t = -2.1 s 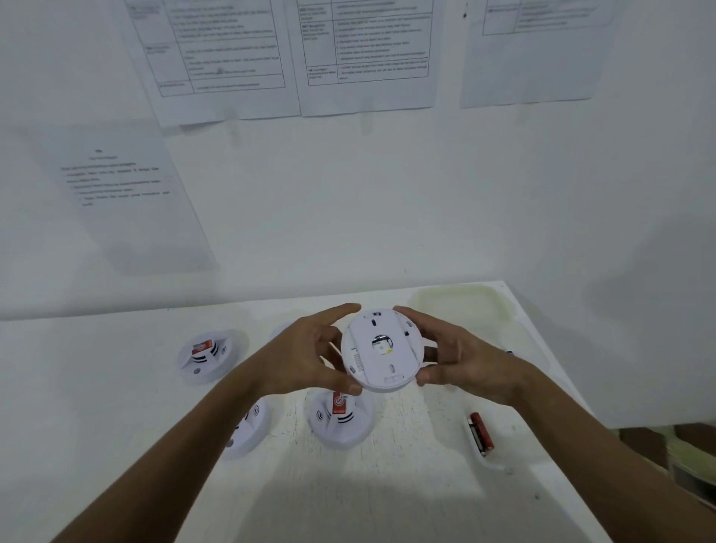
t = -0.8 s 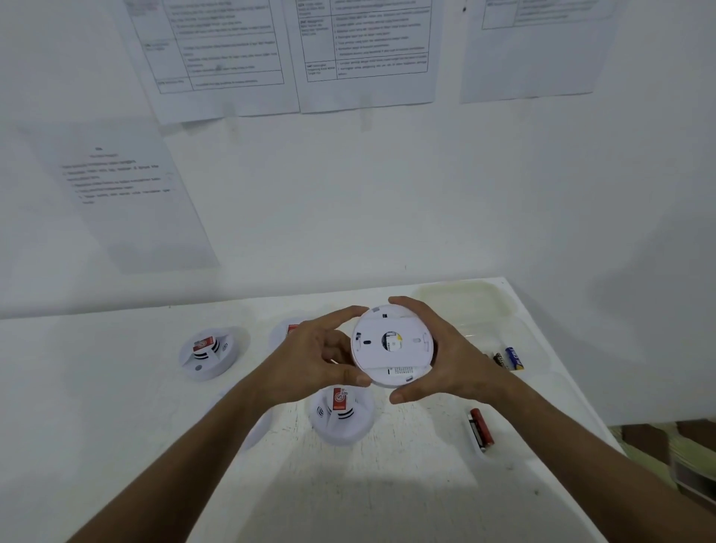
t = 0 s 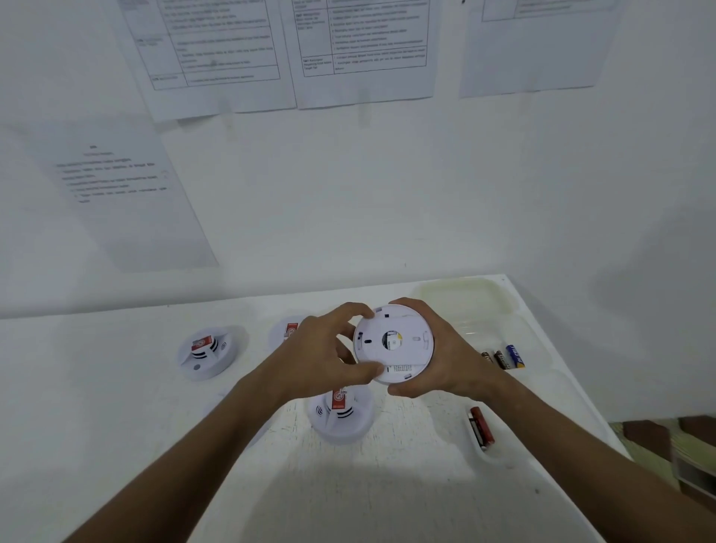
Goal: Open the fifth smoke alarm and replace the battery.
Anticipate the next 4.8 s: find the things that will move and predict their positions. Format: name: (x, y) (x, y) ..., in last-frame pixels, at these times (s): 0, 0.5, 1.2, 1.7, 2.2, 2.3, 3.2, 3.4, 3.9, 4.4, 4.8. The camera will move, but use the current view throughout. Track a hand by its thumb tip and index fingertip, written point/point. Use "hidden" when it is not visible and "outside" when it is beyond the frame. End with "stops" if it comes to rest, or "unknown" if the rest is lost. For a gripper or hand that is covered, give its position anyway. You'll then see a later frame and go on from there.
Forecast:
round white smoke alarm: (393, 343) (388, 349) (465, 374) (511, 429) (498, 428) (497, 416) (494, 389) (488, 387) (477, 390) (478, 378) (499, 359)
white plastic mounting plate: (393, 340) (387, 345) (378, 415) (408, 483) stops
black Eveready AA battery: hidden hidden (439, 371) (480, 425) (469, 425) (469, 414) (466, 385) (460, 384) (452, 387) (453, 378) (474, 350)
black Eveready AA battery: hidden hidden (451, 372) (494, 427) (483, 426) (483, 416) (479, 387) (473, 386) (464, 389) (465, 379) (483, 356)
left hand: (381, 368)/(376, 313) (384, 376)/(365, 330) (378, 459)/(354, 414) (406, 525)/(387, 476) (424, 459)/(407, 402) (432, 435)/(414, 382) (473, 415)/(472, 368) (466, 410)/(460, 374) (455, 408)/(441, 382) (458, 389)/(467, 350) (470, 377)/(482, 370)
right hand: (392, 387)/(387, 309) (385, 388)/(380, 314) (460, 432)/(454, 340) (508, 498)/(497, 389) (504, 491)/(488, 389) (501, 480)/(486, 383) (495, 445)/(489, 353) (489, 442)/(480, 351) (476, 438)/(468, 354) (476, 427)/(471, 349) (491, 404)/(491, 331)

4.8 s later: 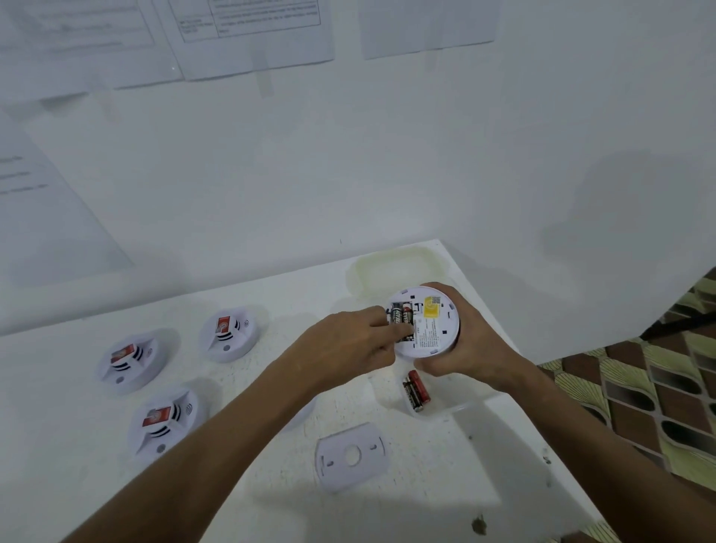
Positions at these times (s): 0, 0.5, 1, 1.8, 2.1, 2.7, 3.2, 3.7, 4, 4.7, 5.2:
round white smoke alarm: (423, 321) (464, 305) (515, 293) (514, 303) (507, 301) (497, 308) (488, 312) (499, 301) (514, 300) (511, 318) (509, 338)
black Eveready AA battery: (396, 317) (429, 303) (424, 301) hidden hidden hidden hidden hidden hidden hidden hidden
black Eveready AA battery: (408, 320) (447, 305) (503, 292) (502, 303) (492, 302) (482, 310) (476, 314) (464, 279) (428, 308) (435, 321) hidden
left hand: (392, 343)/(407, 335) (440, 306)/(439, 297) (415, 292)/(413, 293) (435, 309)/(431, 304) (487, 299)/(486, 279) (482, 317)/(481, 292) (474, 317)/(470, 290) (461, 273)/(450, 267) (428, 294)/(420, 291) (443, 307)/(430, 300) (428, 384)/(417, 354)
right hand: (418, 366)/(414, 295) (460, 347)/(452, 280) (517, 336)/(506, 271) (518, 344)/(507, 283) (508, 342)/(497, 278) (495, 347)/(485, 280) (489, 352)/(477, 285) (501, 342)/(491, 276) (516, 341)/(507, 276) (514, 357)/(501, 294) (519, 386)/(497, 314)

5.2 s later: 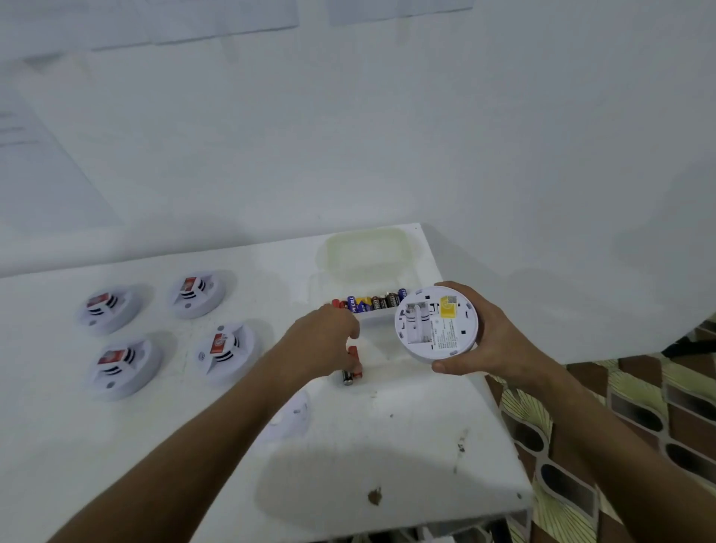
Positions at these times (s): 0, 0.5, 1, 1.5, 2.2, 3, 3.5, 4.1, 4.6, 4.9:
round white smoke alarm: (436, 322) (439, 332) (443, 328) (429, 317) (413, 318) (406, 320) (416, 324) (421, 320) (411, 314) (402, 311)
red AA battery: (356, 362) (356, 362) (364, 347) (400, 319) (386, 317) (383, 321) (392, 324) (397, 322) (388, 314) (377, 313)
black and silver AA battery: (347, 375) (347, 375) (347, 375) (347, 375) (347, 375) (347, 375) (347, 375) (350, 362) (351, 308) (365, 294)
left hand: (359, 360)/(358, 331) (347, 350)/(343, 348) (379, 365)/(366, 332) (409, 338)/(403, 309) (396, 338)/(384, 289) (372, 310)/(364, 285) (357, 377)/(362, 296) (358, 375)/(364, 290) (365, 325)/(353, 254) (376, 316)/(370, 240)
right hand: (435, 371)/(430, 297) (439, 379)/(432, 305) (445, 374)/(437, 301) (424, 359)/(420, 289) (409, 358)/(403, 288) (405, 362)/(398, 290) (413, 365)/(410, 292) (418, 362)/(418, 290) (408, 357)/(408, 284) (398, 353)/(396, 283)

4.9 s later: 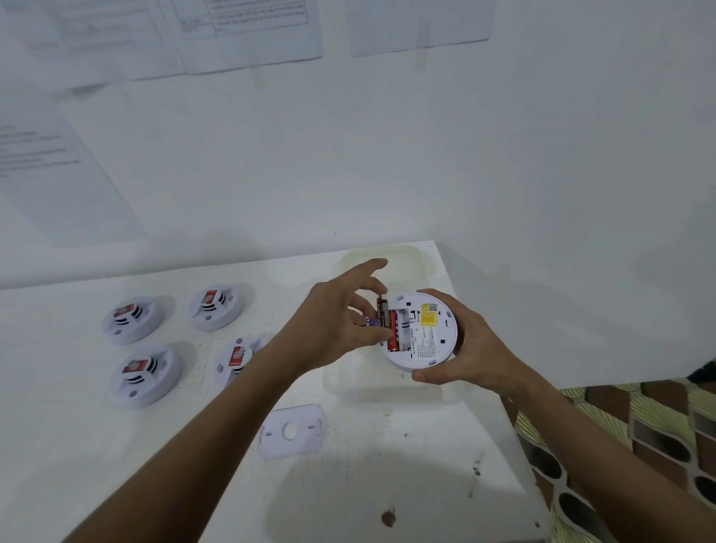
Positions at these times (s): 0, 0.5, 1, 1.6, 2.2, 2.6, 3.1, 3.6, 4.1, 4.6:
round white smoke alarm: (418, 330) (403, 333) (388, 329) (364, 336) (347, 364) (348, 365) (350, 360) (345, 357) (357, 355) (350, 358)
white plastic mounting plate: (291, 431) (291, 431) (291, 431) (291, 431) (291, 431) (294, 430) (270, 381) (338, 349) (355, 348) (351, 351)
red AA battery: (393, 331) (377, 336) (363, 330) (341, 342) (322, 370) (324, 371) (326, 365) hidden hidden hidden
black and silver AA battery: (383, 312) (389, 330) (374, 328) (347, 341) (327, 372) (327, 374) (329, 368) hidden hidden hidden
left hand: (392, 334)/(388, 260) (388, 331)/(392, 285) (369, 373)/(361, 289) (349, 373)/(343, 304) (287, 452)/(282, 388) (280, 463)/(274, 415) (257, 420)/(246, 377) (324, 389)/(319, 339) (347, 383)/(341, 320) (347, 384)/(336, 329)
right hand: (413, 372)/(412, 302) (401, 375)/(398, 302) (386, 370)/(382, 299) (365, 378)/(359, 308) (355, 415)/(336, 334) (359, 415)/(336, 336) (360, 412)/(339, 334) (353, 406)/(337, 326) (359, 403)/(346, 323) (359, 407)/(344, 327)

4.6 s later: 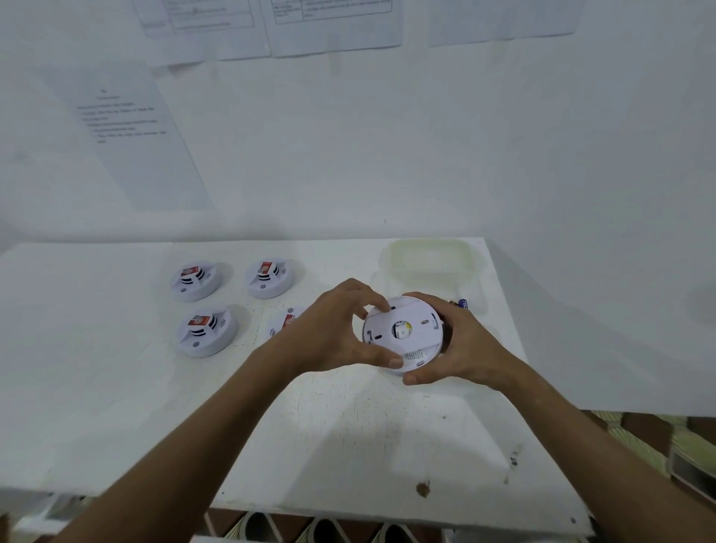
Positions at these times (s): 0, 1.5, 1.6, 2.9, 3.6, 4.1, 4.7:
round white smoke alarm: (403, 334) (385, 323) (380, 314) (331, 286) (318, 281) stops
white plastic mounting plate: (402, 329) (384, 318) (378, 310) (329, 282) hidden hidden hidden
left hand: (400, 356)/(392, 306) (369, 350)/(374, 287) (354, 346)/(353, 277) (321, 321)/(335, 260) (303, 309)/(305, 252) (302, 311)/(313, 262) (305, 297)/(311, 252)
right hand: (407, 381)/(398, 305) (393, 367)/(379, 295) (387, 360)/(374, 287) (338, 330)/(335, 255) (330, 281)/(336, 250) (330, 313)/(334, 255) (320, 323)/(320, 256)

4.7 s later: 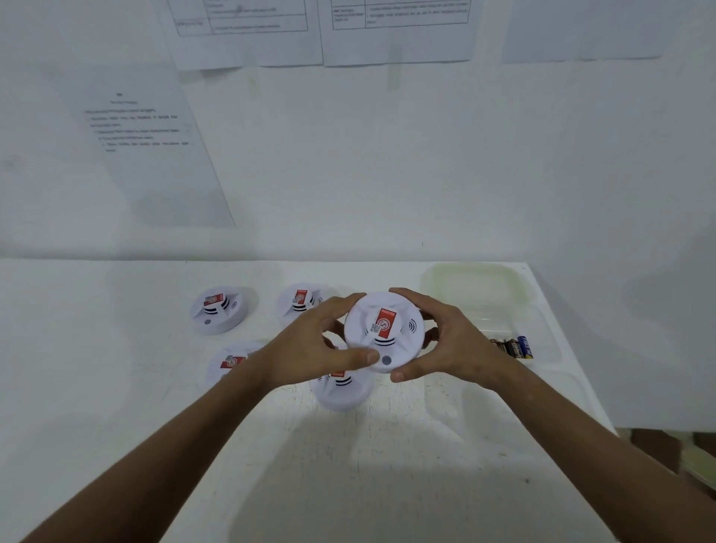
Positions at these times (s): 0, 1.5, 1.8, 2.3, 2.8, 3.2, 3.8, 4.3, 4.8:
round white smoke alarm: (384, 331) (381, 329) (382, 328) (386, 328) (382, 326) (383, 325) (383, 315) (378, 302) (377, 296)
left hand: (381, 351)/(383, 297) (383, 352)/(374, 298) (386, 350)/(377, 297) (377, 362)/(374, 296) (372, 359)/(370, 295) (373, 356)/(370, 296) (372, 346)/(372, 287) (369, 330)/(371, 282) (369, 321)/(367, 277)
right hand: (392, 379)/(385, 297) (385, 377)/(385, 295) (387, 375)/(386, 295) (394, 376)/(386, 295) (389, 371)/(384, 291) (390, 368)/(386, 290) (390, 356)/(388, 282) (385, 335)/(387, 275) (387, 325)/(385, 276)

